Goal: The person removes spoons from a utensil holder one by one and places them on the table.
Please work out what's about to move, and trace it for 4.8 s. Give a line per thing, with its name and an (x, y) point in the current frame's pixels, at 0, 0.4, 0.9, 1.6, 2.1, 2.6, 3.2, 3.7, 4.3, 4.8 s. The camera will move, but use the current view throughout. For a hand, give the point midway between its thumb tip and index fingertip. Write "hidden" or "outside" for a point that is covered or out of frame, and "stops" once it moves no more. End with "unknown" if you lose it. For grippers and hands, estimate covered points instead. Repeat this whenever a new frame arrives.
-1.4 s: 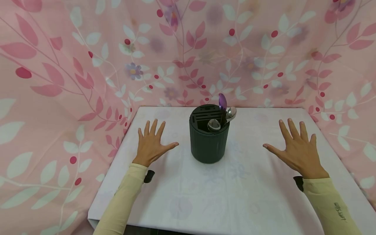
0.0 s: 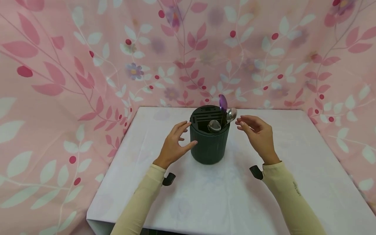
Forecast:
slim silver spoon: (231, 116) (231, 115) (230, 116) (226, 117) (224, 119) (224, 115) (236, 104) (255, 99) (255, 113) (250, 129)
right hand: (240, 120) (236, 117) (235, 117) (232, 118) (227, 120) (230, 114) (250, 96) (271, 87) (266, 99) (257, 114)

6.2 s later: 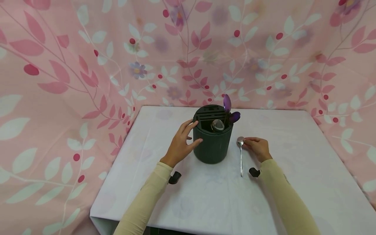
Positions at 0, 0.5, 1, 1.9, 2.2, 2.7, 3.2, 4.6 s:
dark purple plain spoon: (234, 118) (234, 118) (234, 118) (234, 118) (234, 118) (234, 117) (233, 116) (243, 105)
right hand: (244, 140) (242, 143) (246, 144) (247, 126) (243, 120) (236, 120) (235, 116) (262, 93)

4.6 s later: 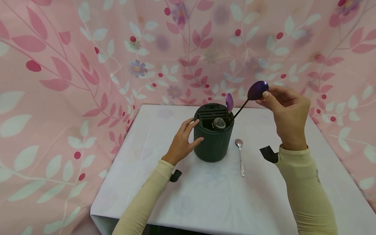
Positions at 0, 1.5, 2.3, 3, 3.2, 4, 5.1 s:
dark purple plain spoon: (246, 103) (258, 131) (253, 149) (250, 156) (250, 156) (250, 159) (252, 161)
right hand: (265, 91) (270, 114) (260, 129) (255, 138) (254, 138) (252, 141) (262, 140)

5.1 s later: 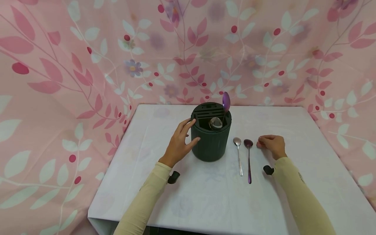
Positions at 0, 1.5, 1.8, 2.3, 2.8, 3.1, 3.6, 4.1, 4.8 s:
iridescent purple spoon with ornate handle: (226, 104) (226, 104) (227, 104) (225, 107) (225, 105) (227, 102) (237, 97) (253, 103) (256, 127)
right hand: (260, 138) (231, 102) (232, 102) (232, 104) (233, 100) (235, 96) (250, 84) (267, 86) (266, 110)

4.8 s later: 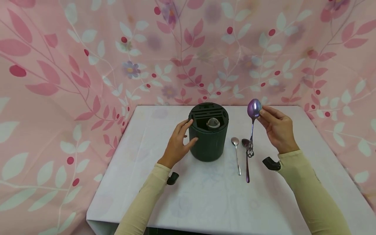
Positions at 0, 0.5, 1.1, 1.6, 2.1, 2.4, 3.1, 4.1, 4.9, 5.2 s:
iridescent purple spoon with ornate handle: (253, 126) (255, 141) (258, 154) (257, 157) stops
right hand: (262, 109) (263, 125) (264, 138) (262, 141) (260, 142) (261, 143) (273, 143) (258, 127) (221, 122) (219, 123)

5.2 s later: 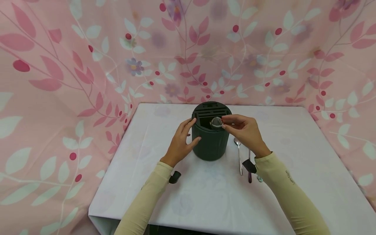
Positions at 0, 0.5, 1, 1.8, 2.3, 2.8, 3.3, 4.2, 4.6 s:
large steel spoon with black handle: (216, 122) (217, 122) (224, 116) (250, 108) (273, 115) (276, 124) (280, 134) (274, 147) (275, 153)
right hand: (223, 123) (224, 123) (232, 117) (270, 105) (293, 108) (293, 115) (294, 119) (285, 131) (285, 134)

